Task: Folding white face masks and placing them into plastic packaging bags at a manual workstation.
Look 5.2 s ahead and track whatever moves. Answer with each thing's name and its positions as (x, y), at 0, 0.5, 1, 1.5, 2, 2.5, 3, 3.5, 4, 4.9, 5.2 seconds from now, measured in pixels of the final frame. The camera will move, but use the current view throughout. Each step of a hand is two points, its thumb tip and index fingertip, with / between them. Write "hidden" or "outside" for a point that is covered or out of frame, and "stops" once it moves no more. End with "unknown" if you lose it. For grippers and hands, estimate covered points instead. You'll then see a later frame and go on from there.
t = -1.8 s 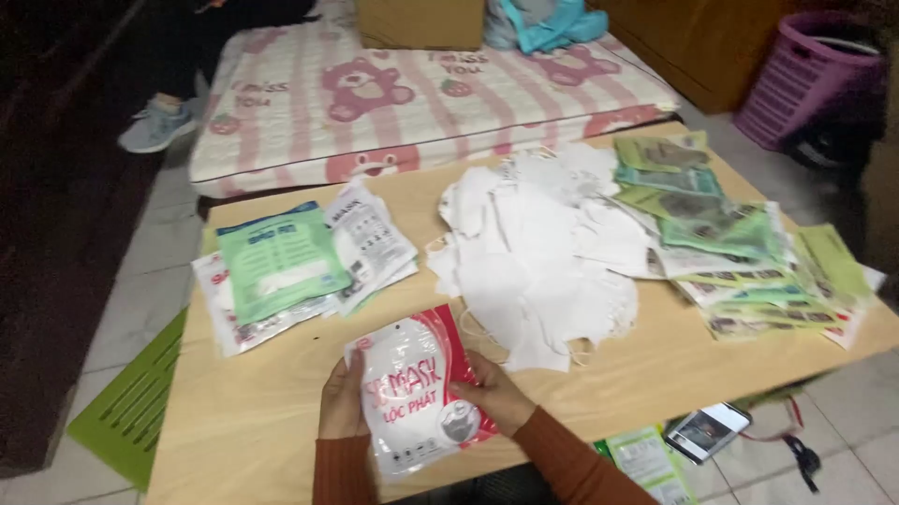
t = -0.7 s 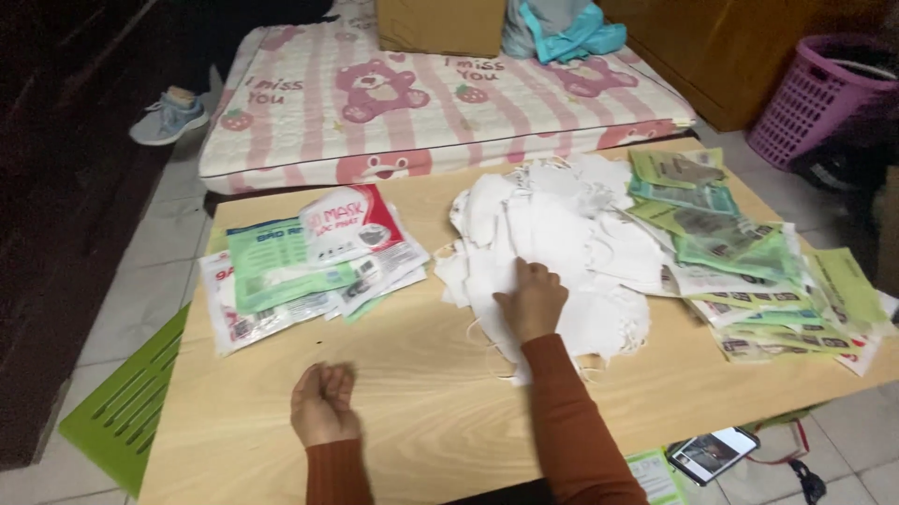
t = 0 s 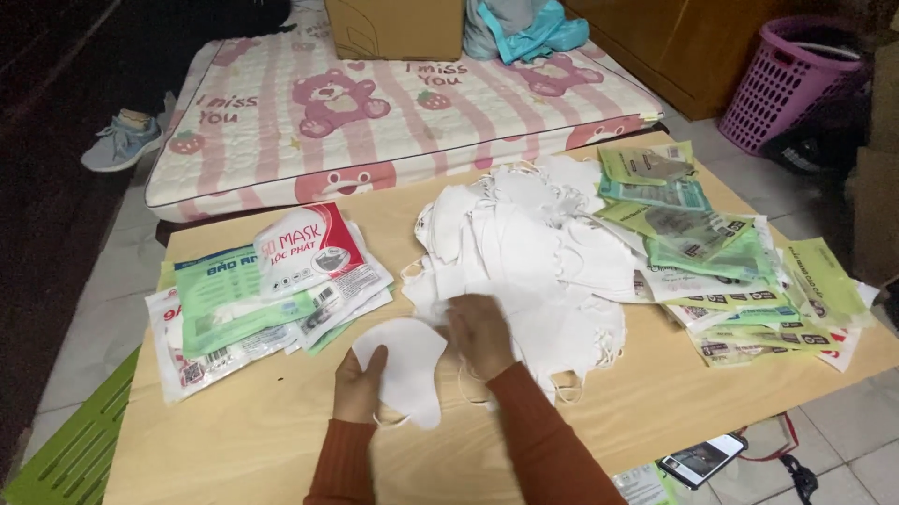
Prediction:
stack of white face masks: (403, 365) (406, 372) (413, 386) (418, 381) (415, 378) (418, 383) (420, 383) (415, 381) (410, 383) (413, 381) (415, 376)
white face mask: hidden (473, 290) (413, 380) hidden hidden hidden hidden hidden hidden hidden hidden
white face mask: hidden hidden (536, 373) (536, 373) (502, 374) hidden hidden hidden hidden hidden hidden
white face mask: hidden hidden hidden hidden hidden hidden (461, 296) (466, 296) (409, 373) hidden hidden
left hand: (380, 354)/(382, 344) (374, 358)/(381, 343) (386, 353)/(392, 352) (393, 354)/(394, 346) (387, 354)/(368, 328) (391, 355)/(371, 324) (389, 361)/(398, 346) (386, 354)/(392, 343) stops
right hand: (453, 317)/(450, 305) (496, 288)/(500, 281) (418, 351)/(421, 337) (543, 349)/(539, 317) (541, 347)/(541, 342) (452, 300)/(452, 287) (469, 299)/(472, 269) (471, 300)/(480, 284) (404, 375)/(409, 327) (488, 314)/(507, 281) (487, 298)/(488, 291)

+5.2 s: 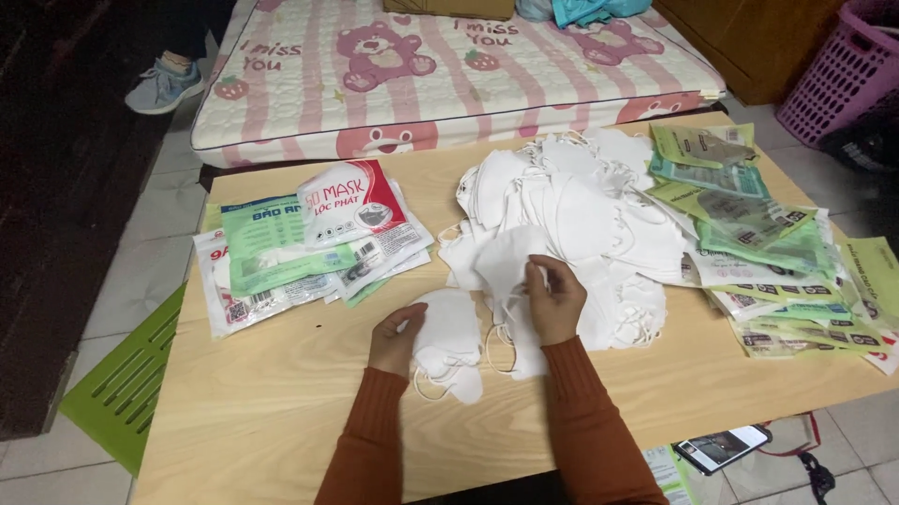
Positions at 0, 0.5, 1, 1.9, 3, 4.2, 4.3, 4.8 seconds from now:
stack of white face masks: (447, 338) (435, 334) (440, 340) (454, 365) (452, 330) (437, 332) stops
white face mask: (508, 267) (425, 315) hidden hidden hidden hidden hidden hidden
white face mask: hidden hidden (539, 343) (454, 365) hidden hidden hidden hidden
white face mask: hidden hidden hidden hidden hidden (579, 232) (578, 227) (445, 322)
left hand: (418, 312)/(420, 305) (419, 305)/(399, 291) (417, 317)/(378, 281) (447, 332)/(440, 304) (436, 324)/(427, 290) (420, 320)/(416, 303) (420, 319)/(417, 304) (399, 304)/(417, 304)
right hand: (530, 268)/(532, 260) (464, 318)/(461, 302) (549, 342)/(574, 317) (450, 341)/(455, 325) (459, 319)/(467, 280) (563, 261)/(566, 250) (559, 261)/(559, 257) (498, 299)/(489, 302)

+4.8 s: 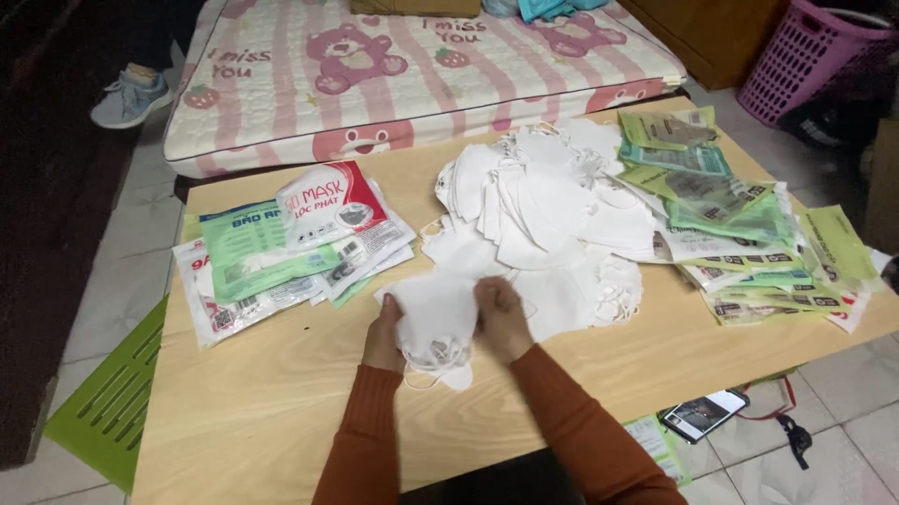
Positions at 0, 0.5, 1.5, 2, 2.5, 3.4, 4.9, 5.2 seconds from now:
white face mask: hidden hidden hidden (547, 204) (448, 315) hidden hidden hidden
white face mask: hidden hidden hidden hidden hidden hidden (518, 236) (434, 325)
left hand: (388, 296)/(406, 297) (422, 306)/(375, 270) (424, 316)/(396, 275) (420, 317)/(422, 296) (423, 314)/(420, 304) (419, 309)/(417, 293) (419, 311)/(385, 277) (413, 306)/(390, 282)
right hand: (484, 286)/(475, 289) (541, 229)/(553, 202) (527, 248)/(535, 223) (560, 227)/(554, 219) (485, 293)/(482, 277) (549, 224)/(545, 219) (545, 238)/(542, 231) (462, 306)/(457, 300)

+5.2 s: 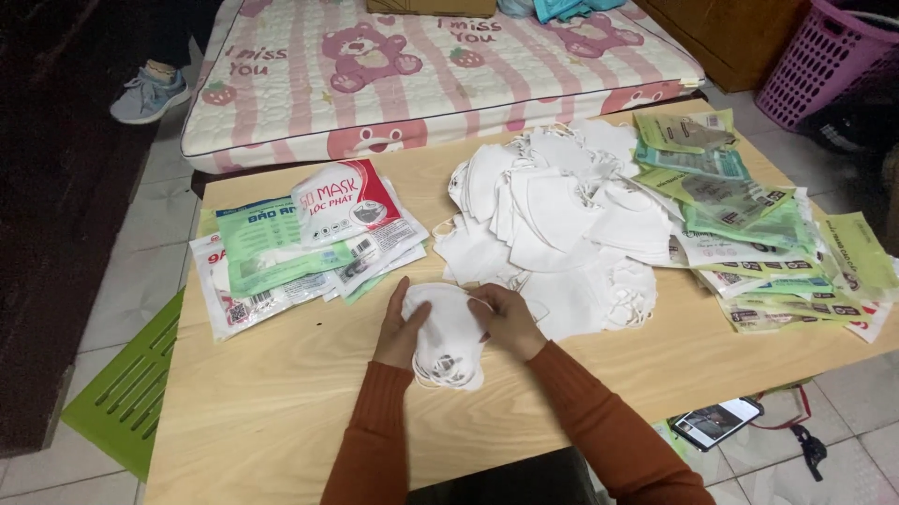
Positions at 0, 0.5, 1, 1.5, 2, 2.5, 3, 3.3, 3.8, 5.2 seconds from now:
stack of white face masks: (445, 331) (402, 324) (411, 321) (420, 313) (425, 304) (426, 304) (432, 295) (436, 296) (434, 301) (423, 310)
left hand: (425, 303)/(402, 278) (378, 305)/(361, 263) (385, 305)/(370, 268) (369, 286)/(383, 281) (389, 298)/(388, 282) (395, 304)/(397, 285) (404, 298)/(405, 282) (398, 307)/(410, 295) (394, 307)/(410, 298) (414, 298)/(410, 296)
right hand: (474, 304)/(468, 298) (441, 348)/(454, 304) (543, 261)/(561, 229) (438, 315)/(437, 290) (429, 342)/(441, 286) (424, 339)/(439, 281) (430, 325)/(443, 283) (435, 323)/(445, 292) (443, 324)/(448, 298) (458, 302)/(450, 286)

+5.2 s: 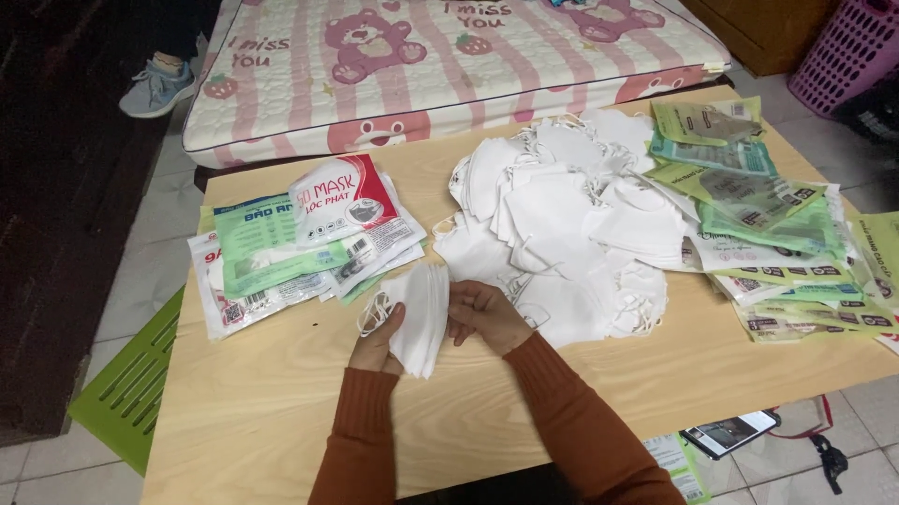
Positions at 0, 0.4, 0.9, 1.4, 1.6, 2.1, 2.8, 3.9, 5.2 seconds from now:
right hand: (452, 310)/(444, 292) (450, 310)/(450, 267) (444, 319)/(442, 304) (448, 311)/(445, 287) (446, 311)/(441, 298) (442, 316)/(441, 299) (444, 311)/(439, 295) (451, 301)/(441, 281) (441, 314)/(439, 275)

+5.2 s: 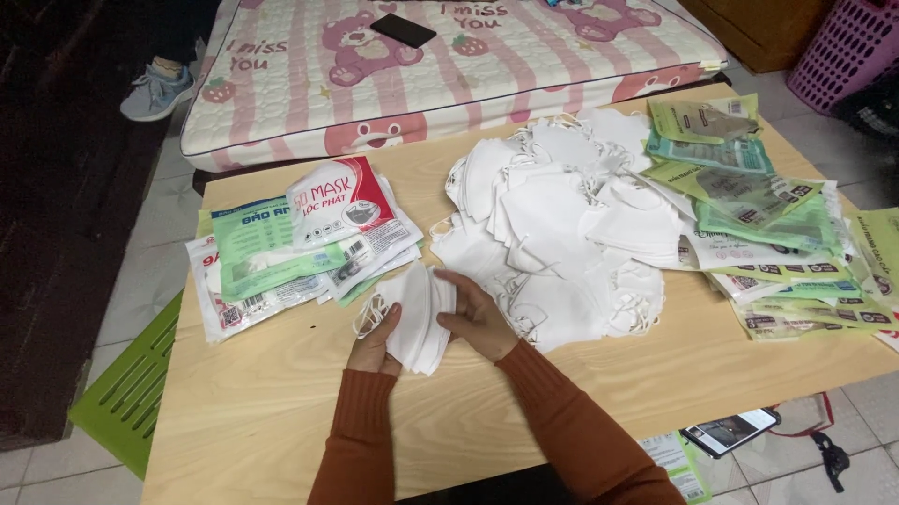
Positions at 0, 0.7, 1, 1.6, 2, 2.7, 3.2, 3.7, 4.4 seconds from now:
stack of white face masks: (414, 318) (415, 318) (413, 318) (426, 322) (475, 264) (421, 304) (418, 300) (420, 298) (417, 311)
left hand: (399, 307)/(398, 302) (398, 311)/(394, 305) (400, 308)/(394, 304) (418, 312)/(396, 294) (434, 329)/(424, 310) (411, 324)/(401, 306) (415, 330)/(400, 304) (417, 329)/(408, 309) (426, 336)/(423, 321)
right hand: (438, 315)/(436, 275) (441, 309)/(439, 271) (443, 305)/(437, 286) (436, 320)/(440, 281) (505, 271)/(501, 250) (450, 314)/(452, 289) (449, 316)/(448, 282) (447, 315)/(446, 292) (448, 319)/(444, 300)

